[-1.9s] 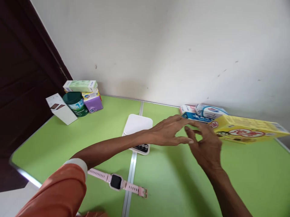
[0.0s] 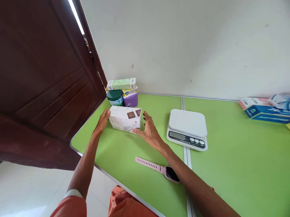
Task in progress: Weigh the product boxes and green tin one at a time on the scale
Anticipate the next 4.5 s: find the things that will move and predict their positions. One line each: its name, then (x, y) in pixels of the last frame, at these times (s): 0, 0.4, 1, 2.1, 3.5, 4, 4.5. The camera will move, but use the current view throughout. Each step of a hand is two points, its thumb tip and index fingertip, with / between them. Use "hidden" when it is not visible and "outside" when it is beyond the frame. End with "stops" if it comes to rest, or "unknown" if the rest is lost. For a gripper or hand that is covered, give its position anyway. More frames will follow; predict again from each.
large white product box: (126, 119) (129, 120) (192, 113) (194, 113) (194, 113) (195, 113) (195, 111)
left hand: (111, 111)/(113, 111) (127, 123)/(124, 113) (186, 118)/(174, 103) (153, 106)/(162, 105) (158, 109)/(166, 108) (168, 112)/(171, 105) (183, 119)/(173, 105)
right hand: (132, 130)/(141, 111) (138, 129)/(141, 115) (201, 127)/(212, 111) (241, 129)/(210, 120) (233, 128)/(205, 123) unknown

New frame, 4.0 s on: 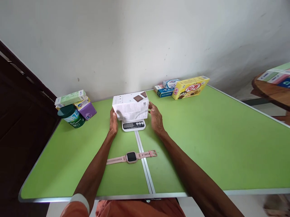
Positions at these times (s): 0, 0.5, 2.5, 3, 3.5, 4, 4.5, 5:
large white product box: (130, 106) (130, 105) (201, 90) stops
long light green box: (71, 99) (71, 99) (71, 99) (71, 99) (75, 99) (73, 99) (100, 95) (132, 111)
left hand: (114, 112)/(117, 105) (125, 113)/(118, 105) (124, 120)/(122, 114) (74, 112)/(51, 111) (76, 106)/(68, 97) (70, 106)/(64, 100) (93, 104)/(85, 96) (126, 115)/(119, 107)

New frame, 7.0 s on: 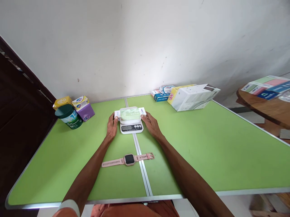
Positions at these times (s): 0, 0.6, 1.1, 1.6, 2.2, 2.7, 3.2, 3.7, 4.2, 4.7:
long light green box: (130, 114) (131, 113) (183, 116) (197, 121) (199, 113) (178, 114) stops
round green tin: (69, 117) (69, 117) (69, 117) (69, 117) (69, 117) (69, 117) (69, 117) (71, 118) (83, 129) (125, 106)
left hand: (116, 116)/(115, 112) (120, 116)/(114, 110) (161, 124)/(156, 116) (173, 124)/(169, 120) (186, 134)/(183, 125) (142, 137)/(143, 132) (76, 123)/(62, 121) (79, 119)/(68, 117) (92, 136)/(84, 130) (133, 119)/(120, 104)
right hand: (141, 115)/(140, 111) (143, 113)/(142, 108) (198, 115)/(190, 113) (188, 122)/(207, 118) (188, 114)/(212, 111) unknown

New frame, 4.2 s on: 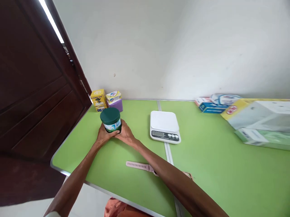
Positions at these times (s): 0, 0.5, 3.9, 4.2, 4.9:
round green tin: (111, 121) (165, 108) (161, 110) (161, 110) (158, 107)
left hand: (120, 131)/(111, 122) (174, 125)/(158, 105) unknown
right hand: (112, 134)/(116, 119) (156, 123)/(166, 110) (187, 118)/(177, 119) unknown

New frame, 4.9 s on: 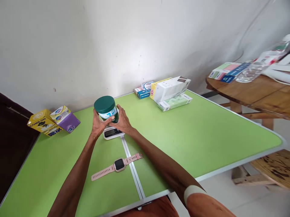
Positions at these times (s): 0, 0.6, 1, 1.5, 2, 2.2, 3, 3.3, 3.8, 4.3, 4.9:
round green tin: (106, 110) (143, 103) (195, 112) (195, 107) (195, 102) stops
yellow and white soap box: (60, 114) (60, 114) (60, 114) (60, 114) (60, 114) (60, 114) (59, 116) (59, 118) (80, 123) (112, 117) (116, 116)
purple box: (69, 123) (69, 123) (69, 123) (69, 123) (69, 123) (69, 123) (74, 125) (76, 126) (78, 130) (81, 124) (83, 123)
left hand: (114, 116)/(101, 105) (153, 116)/(137, 99) (202, 127)/(182, 105) (195, 129)/(186, 113) (138, 131)/(135, 122) (110, 129)/(106, 124) unknown
right hand: (105, 124)/(115, 104) (137, 118)/(146, 102) (181, 124)/(194, 116) unknown

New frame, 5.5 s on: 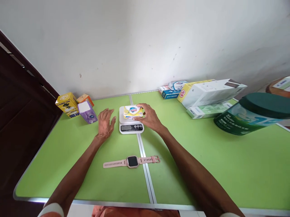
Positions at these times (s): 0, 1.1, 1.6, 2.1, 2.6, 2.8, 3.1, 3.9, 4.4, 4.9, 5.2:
yellow and white soap box: (134, 112) (132, 113) (132, 113) (132, 113) (132, 113) (132, 113) (132, 113) (131, 111) (162, 115) (207, 123) (210, 121)
left hand: (115, 117)/(115, 111) (113, 114)/(111, 112) (113, 114)/(113, 114) (114, 115)/(114, 114) (115, 115)/(114, 115) (115, 115)/(114, 115) (115, 115)/(114, 115) (129, 118)/(127, 110) (156, 121)/(155, 112) (203, 131)/(198, 120) (207, 129)/(200, 116)
right hand: (133, 119)/(134, 107) (151, 110)/(151, 109) (154, 110)/(152, 113) (153, 112)/(151, 113) (150, 113)/(150, 112) (149, 113)/(150, 112) (149, 113)/(151, 112) (133, 118)/(134, 105) (165, 121)/(165, 109) (217, 127)/(220, 120) (216, 129)/(221, 122)

